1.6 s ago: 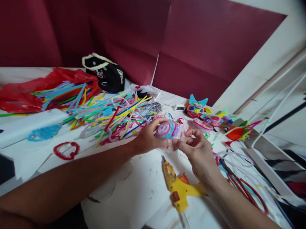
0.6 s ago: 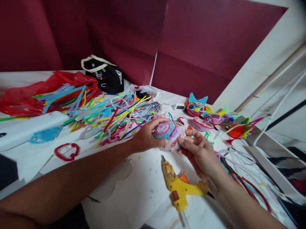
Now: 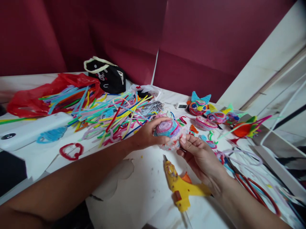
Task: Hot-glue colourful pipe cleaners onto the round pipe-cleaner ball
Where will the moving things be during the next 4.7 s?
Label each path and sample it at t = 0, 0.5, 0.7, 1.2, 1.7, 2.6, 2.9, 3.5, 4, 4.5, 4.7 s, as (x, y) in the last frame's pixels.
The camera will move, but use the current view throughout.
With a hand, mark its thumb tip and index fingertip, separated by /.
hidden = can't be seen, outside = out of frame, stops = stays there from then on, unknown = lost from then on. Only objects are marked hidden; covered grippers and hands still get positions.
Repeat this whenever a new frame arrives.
right hand: (180, 138)/(181, 141) (179, 137)/(182, 145) (182, 137)/(189, 143) (178, 140)/(185, 138) (177, 140)/(183, 135) (174, 142)/(181, 136) (174, 143)/(181, 137) stops

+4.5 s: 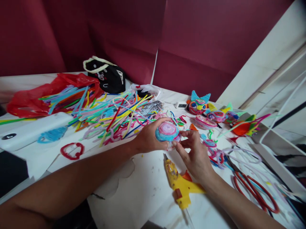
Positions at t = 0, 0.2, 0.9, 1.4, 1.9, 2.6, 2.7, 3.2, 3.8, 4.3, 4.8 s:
round pink and blue pipe-cleaner ball: (168, 133) (168, 133) (168, 133) (168, 134) (168, 134) (167, 133) (168, 132) (178, 122) (189, 116) (187, 116) (187, 109)
left hand: (167, 144)/(170, 120) (166, 143)/(170, 120) (166, 143)/(170, 121) (166, 143)/(170, 123) (166, 144)/(169, 124) (165, 142)/(169, 125) (166, 142)/(169, 125) (177, 131)/(180, 112) (186, 125)/(191, 107) (191, 125)/(188, 108) (189, 117)/(185, 99)
right hand: (175, 142)/(182, 138) (175, 142)/(182, 137) (175, 143)/(181, 139) (175, 143)/(181, 139) (175, 143)/(181, 139) (176, 142)/(180, 138) (176, 142)/(180, 138) (186, 131)/(192, 128) (196, 125)/(202, 123) (195, 123)/(201, 120) (204, 117)/(203, 118)

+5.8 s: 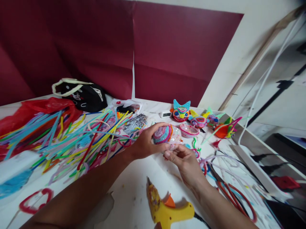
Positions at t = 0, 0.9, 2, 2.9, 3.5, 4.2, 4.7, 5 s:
round pink and blue pipe-cleaner ball: (166, 135) (163, 141) (143, 147) (144, 152) (145, 153) stops
yellow hot glue gun: (162, 212) (162, 212) (163, 215) (174, 185) (171, 187) (172, 188) (173, 182) (172, 189)
left hand: (169, 146)/(168, 126) (162, 152)/(170, 133) (143, 159)/(149, 140) (144, 162)/(150, 143) (144, 164)/(151, 144) (145, 164)/(152, 144) (145, 166)/(153, 147) (145, 165)/(152, 147)
right hand: (165, 154)/(166, 151) (171, 153)/(174, 153) (184, 219)/(168, 201) (174, 192)/(171, 177) (177, 188)/(168, 178) (177, 197)/(174, 193) (176, 190)/(175, 185) (177, 201)/(173, 192)

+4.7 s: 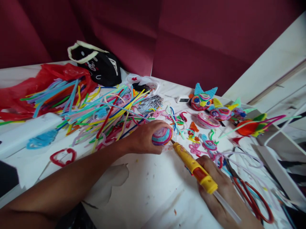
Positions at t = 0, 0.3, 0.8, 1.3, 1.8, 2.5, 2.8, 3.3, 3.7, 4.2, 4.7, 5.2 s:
round pink and blue pipe-cleaner ball: (162, 136) (162, 136) (162, 137) (163, 138) (163, 138) (163, 137) (163, 138) (163, 140) (163, 140) (164, 140) (161, 134) (156, 126)
yellow hot glue gun: (196, 169) (192, 174) (195, 171) (198, 167) (196, 173) (194, 175) (197, 173) (199, 172) (200, 171) (199, 174) (184, 179) (171, 184)
left hand: (160, 147)/(171, 129) (160, 145)/(170, 129) (160, 146)/(171, 129) (160, 148)/(173, 131) (161, 149)/(172, 131) (160, 148)/(172, 131) (160, 148)/(172, 131) (161, 151)/(173, 133) (161, 151)/(173, 133) (161, 151)/(173, 133) (159, 145)/(169, 128) (157, 137)/(163, 119)
right hand: (196, 176)/(193, 170) (193, 186)/(188, 176) (198, 181)/(191, 172) (201, 177)/(197, 175) (197, 183)/(192, 176) (191, 182)/(189, 169) (200, 183)/(192, 175) unknown

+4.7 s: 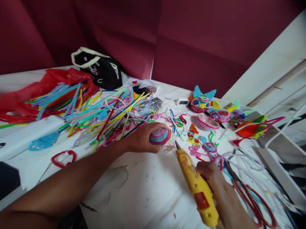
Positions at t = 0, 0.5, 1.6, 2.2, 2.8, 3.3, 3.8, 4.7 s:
round pink and blue pipe-cleaner ball: (160, 136) (155, 128) (162, 139) (162, 141) (163, 145) (166, 147) (168, 146) (170, 142)
yellow hot glue gun: (183, 181) (170, 186) stops
left hand: (158, 147)/(168, 130) (156, 139)/(162, 121) (159, 150)/(171, 131) (158, 152)/(173, 133) (162, 155)/(175, 138) (163, 160)/(179, 143) (164, 161)/(182, 136) (171, 153)/(176, 132)

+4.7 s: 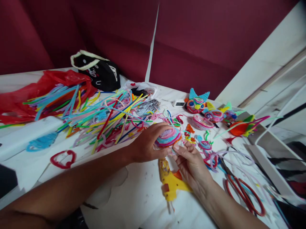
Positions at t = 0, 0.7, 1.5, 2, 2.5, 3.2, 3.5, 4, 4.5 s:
round pink and blue pipe-cleaner ball: (168, 139) (168, 141) (169, 139) (164, 134) (159, 129) (163, 134) (164, 136) stops
yellow hot glue gun: (170, 181) (170, 181) (170, 181) (170, 181) (170, 182) (194, 181) (191, 180) (193, 181) (195, 179)
left hand: (169, 150)/(173, 129) (166, 150)/(172, 132) (167, 149)/(171, 131) (165, 143)/(165, 123) (162, 137)/(161, 120) (164, 143)/(163, 124) (165, 146)/(166, 127) stops
right hand: (174, 145)/(177, 134) (172, 149)/(179, 143) (173, 150)/(183, 147) (175, 146)/(176, 145) (188, 192)/(174, 173) (193, 186)/(189, 169) (190, 183)/(186, 172) (192, 183)/(188, 179) (192, 182)/(189, 177)

